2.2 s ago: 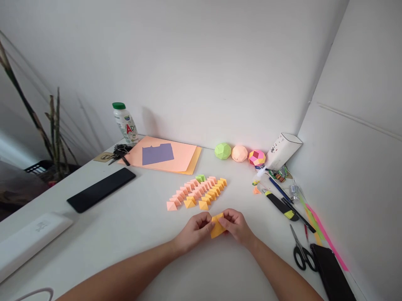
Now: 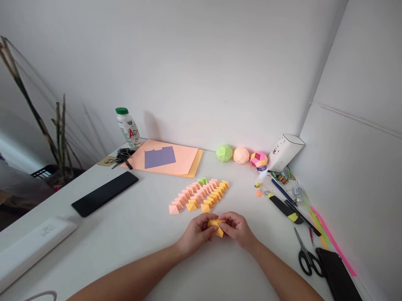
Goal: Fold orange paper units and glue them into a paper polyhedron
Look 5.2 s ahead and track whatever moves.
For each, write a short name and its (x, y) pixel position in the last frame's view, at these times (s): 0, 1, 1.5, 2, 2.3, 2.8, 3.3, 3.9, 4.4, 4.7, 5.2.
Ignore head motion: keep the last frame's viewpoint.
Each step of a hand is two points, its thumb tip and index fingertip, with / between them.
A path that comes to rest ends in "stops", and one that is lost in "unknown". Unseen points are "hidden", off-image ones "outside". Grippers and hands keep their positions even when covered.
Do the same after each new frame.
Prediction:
left hand: (219, 225)/(219, 221) (219, 226)/(219, 221) (217, 224)/(215, 223) (217, 223)/(220, 230) (217, 224)/(221, 228) (218, 224)/(222, 227) (217, 223)/(221, 226) (217, 223)/(221, 229) (218, 224)/(221, 228) (218, 224)/(222, 226) (218, 223)/(223, 229)

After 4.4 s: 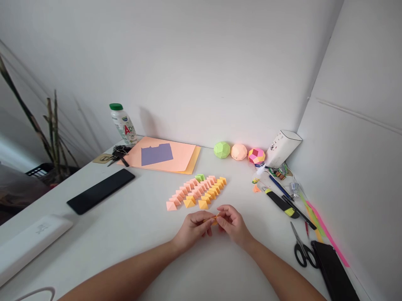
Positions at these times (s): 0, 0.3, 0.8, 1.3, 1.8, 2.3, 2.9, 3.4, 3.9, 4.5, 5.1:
left hand: (215, 219)/(219, 223) (215, 219)/(220, 221) (215, 218)/(220, 224) (215, 219)/(216, 229) (215, 220)/(210, 226) (215, 218)/(210, 227) (211, 214)/(210, 220) (211, 215)/(212, 229) (211, 211)/(208, 223) stops
right hand: (218, 218)/(218, 213) (218, 217)/(218, 220) (217, 220)/(218, 222) (216, 220)/(218, 225) (217, 222)/(219, 228) (217, 220)/(220, 226) (218, 219)/(220, 224) (224, 224)/(217, 221) (221, 224)/(216, 218) (224, 221)/(219, 220) (218, 225)/(211, 227)

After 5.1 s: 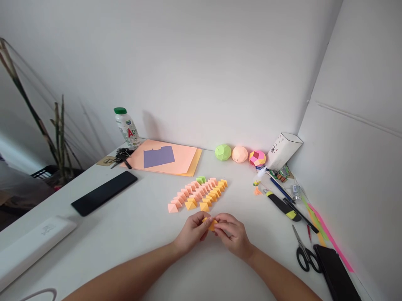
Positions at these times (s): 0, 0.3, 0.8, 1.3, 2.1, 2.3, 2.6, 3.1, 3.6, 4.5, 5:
left hand: (214, 215)/(211, 226) (214, 217)/(210, 228) (216, 217)/(209, 227) (217, 220)/(217, 226) (215, 229)/(223, 229) (214, 230)/(223, 229) (213, 229)/(220, 230) (213, 230)/(219, 232) (218, 226)/(215, 233) (216, 219)/(210, 227) (213, 217)/(209, 225)
right hand: (219, 228)/(212, 229) (221, 232)/(212, 224) (217, 234)/(209, 232) (219, 228)/(214, 233) (215, 226)/(221, 225) (215, 226)/(218, 223) (216, 226)/(217, 227) (215, 225)/(217, 226) (217, 222)/(221, 229) stops

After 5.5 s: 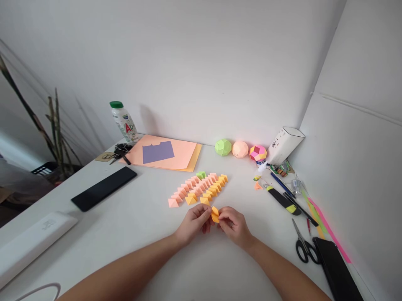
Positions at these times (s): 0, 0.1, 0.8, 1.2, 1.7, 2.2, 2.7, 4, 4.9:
left hand: (213, 207)/(211, 217) (213, 208)/(213, 215) (215, 214)/(216, 210) (215, 214)/(217, 212) (216, 214)/(217, 214) (216, 217)/(220, 215) (215, 216)/(218, 212) (218, 221)/(218, 211) (215, 213)/(208, 222)
right hand: (221, 219)/(219, 223) (221, 220)/(217, 224) (222, 219)/(215, 218) (220, 220)/(215, 223) (221, 221)/(215, 225) (218, 218)/(218, 220) (218, 218)/(218, 216) (220, 216)/(219, 215) (217, 221)/(221, 224)

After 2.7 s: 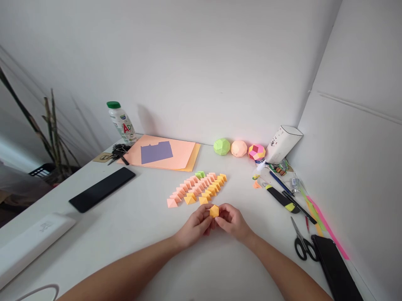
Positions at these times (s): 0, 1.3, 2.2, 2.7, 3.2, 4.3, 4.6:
left hand: (214, 215)/(217, 211) (216, 220)/(217, 210) (214, 213)/(207, 221) (214, 208)/(211, 217) (216, 213)/(216, 213) (214, 213)/(215, 214) (216, 216)/(216, 219)
right hand: (217, 218)/(217, 215) (219, 216)/(218, 214) (216, 220)/(220, 224) (218, 222)/(210, 222) (219, 218)/(215, 221) (219, 219)/(219, 221) (218, 216)/(220, 219)

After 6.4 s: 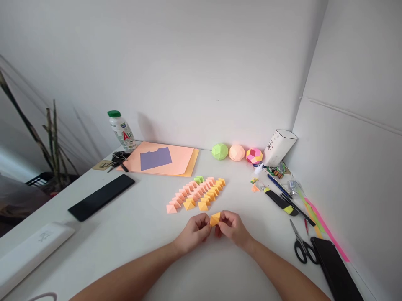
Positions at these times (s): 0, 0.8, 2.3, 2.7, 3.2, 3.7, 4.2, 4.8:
orange origami paper unit: (215, 219) (215, 222) (212, 217) (211, 217) (205, 215) (202, 212) stops
small clear glue bottle: (257, 173) (257, 173) (257, 173) (257, 173) (257, 173) (257, 173) (256, 174) (220, 222)
left hand: (214, 226)/(205, 230) (211, 217)/(207, 233) (208, 214)/(206, 218) (216, 239)/(213, 255) (222, 279)/(233, 272) (221, 272)/(231, 276) (223, 267)/(229, 274) (222, 234)/(224, 227)
right hand: (218, 224)/(220, 227) (219, 226)/(213, 219) (215, 218)/(215, 225) (217, 217)/(217, 223) (211, 215)/(209, 218) (217, 205)/(214, 206) (251, 178)/(255, 173) (225, 220)/(224, 214)

